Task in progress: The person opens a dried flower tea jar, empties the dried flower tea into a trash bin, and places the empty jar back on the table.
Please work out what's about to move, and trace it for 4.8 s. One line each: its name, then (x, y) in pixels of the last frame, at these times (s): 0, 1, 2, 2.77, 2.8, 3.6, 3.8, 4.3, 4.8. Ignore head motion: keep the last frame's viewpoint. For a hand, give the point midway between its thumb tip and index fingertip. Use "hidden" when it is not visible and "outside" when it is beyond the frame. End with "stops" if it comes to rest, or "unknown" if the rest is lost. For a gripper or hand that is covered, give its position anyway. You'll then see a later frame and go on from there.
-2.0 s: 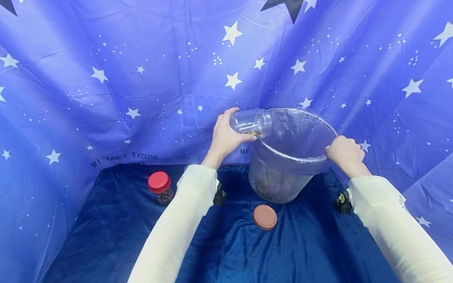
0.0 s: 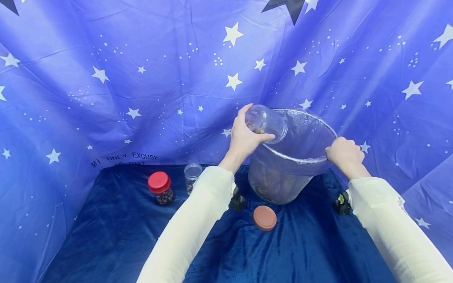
wide clear plastic jar: (266, 123) (262, 122) (272, 124) (275, 126) (275, 126) (275, 126) (274, 125) (269, 124) (262, 125)
left hand: (269, 119) (262, 115) (278, 119) (282, 120) (282, 120) (281, 120) (278, 118) (274, 114) (264, 118)

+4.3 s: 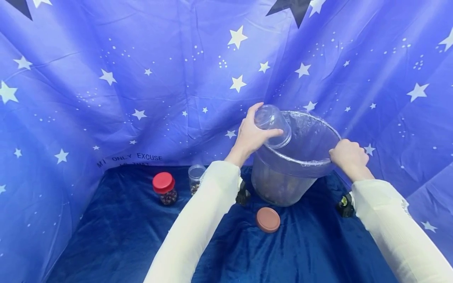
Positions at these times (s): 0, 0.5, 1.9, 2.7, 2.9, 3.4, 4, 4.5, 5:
wide clear plastic jar: (273, 126) (266, 127) (253, 136) (250, 140) (247, 142) (241, 140) (236, 143) (227, 151) (223, 159)
left hand: (278, 116) (268, 119) (254, 135) (252, 138) (249, 140) (242, 139) (240, 144) (233, 151) (229, 158)

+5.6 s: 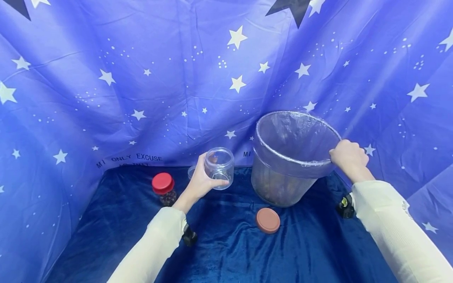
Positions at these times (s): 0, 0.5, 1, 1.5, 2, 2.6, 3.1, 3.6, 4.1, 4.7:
wide clear plastic jar: (219, 168) (216, 177) (215, 187) (211, 195) (212, 200) (212, 203) (211, 204) (209, 207) stops
left hand: (225, 167) (223, 177) (222, 187) (219, 195) (218, 198) (218, 202) (217, 204) (215, 209) stops

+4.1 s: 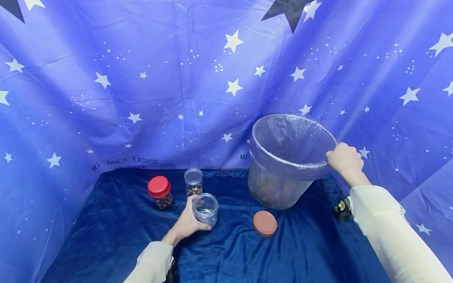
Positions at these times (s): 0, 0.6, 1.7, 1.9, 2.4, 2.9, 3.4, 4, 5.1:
left hand: (211, 213) (211, 213) (210, 207) (206, 200) (198, 194) (194, 191) (192, 186) (194, 182) (198, 184)
right hand: (343, 154) (343, 154) (348, 137) (342, 134) (323, 137) (292, 141) (265, 154) (243, 165) (242, 186)

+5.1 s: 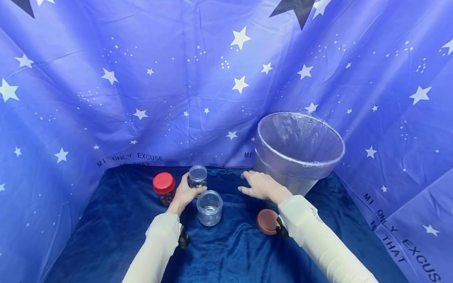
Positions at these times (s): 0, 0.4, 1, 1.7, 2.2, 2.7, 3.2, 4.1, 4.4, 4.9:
narrow clear jar of dried flower tea: (197, 180) (198, 180) (198, 180) (204, 172) (212, 173) (217, 173) (219, 174) (225, 181) (227, 182) (229, 184)
left hand: (202, 181) (202, 183) (203, 183) (208, 175) (214, 174) (219, 175) (220, 175) (229, 179) (230, 181) (232, 185)
right hand: (246, 184) (244, 190) (236, 193) (232, 179) (231, 173) (230, 171) (230, 168) (235, 167) (237, 168) (238, 171)

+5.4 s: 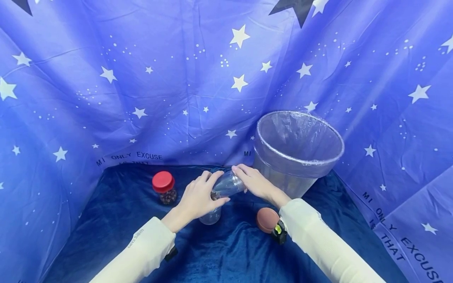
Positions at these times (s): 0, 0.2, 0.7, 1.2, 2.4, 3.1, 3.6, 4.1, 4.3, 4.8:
narrow clear jar of dried flower tea: (228, 185) (227, 186) (229, 189) (227, 188) (227, 190) (228, 191) (227, 191) (227, 189) (229, 189) (235, 193)
left hand: (232, 186) (232, 187) (236, 191) (235, 189) (235, 193) (238, 193) (236, 193) (236, 190) (236, 190) (239, 196)
right hand: (238, 171) (237, 172) (242, 177) (243, 175) (246, 179) (248, 179) (246, 180) (241, 175) (239, 173) (238, 177)

